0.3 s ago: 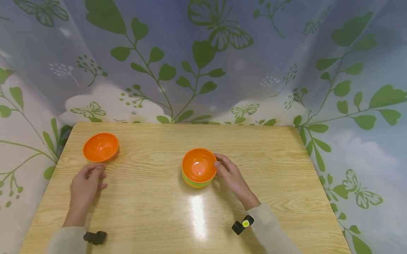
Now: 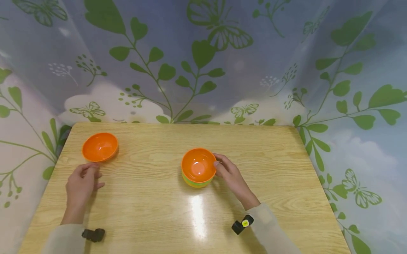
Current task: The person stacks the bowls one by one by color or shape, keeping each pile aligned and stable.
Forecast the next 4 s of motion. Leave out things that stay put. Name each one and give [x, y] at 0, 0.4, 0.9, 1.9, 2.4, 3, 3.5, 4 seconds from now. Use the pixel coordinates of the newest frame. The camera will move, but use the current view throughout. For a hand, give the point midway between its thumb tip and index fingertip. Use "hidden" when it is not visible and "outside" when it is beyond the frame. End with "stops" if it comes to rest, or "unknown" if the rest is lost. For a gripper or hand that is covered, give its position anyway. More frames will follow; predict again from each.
orange plastic bowl: [100, 147] [100, 147] [100, 147] [100, 148] [100, 148] [109, 148] [121, 150] [135, 151]
left hand: [102, 163] [97, 162] [92, 156] [92, 149] [94, 149] [102, 149] [113, 148] [126, 146]

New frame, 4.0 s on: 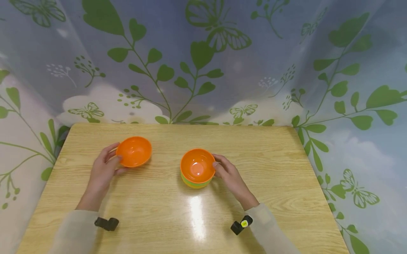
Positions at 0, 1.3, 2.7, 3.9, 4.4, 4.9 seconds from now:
orange plastic bowl: [134, 152] [154, 149] [172, 153] [190, 157] [193, 161] [196, 163]
left hand: [125, 147] [144, 142] [162, 145] [178, 148] [182, 151] [185, 153]

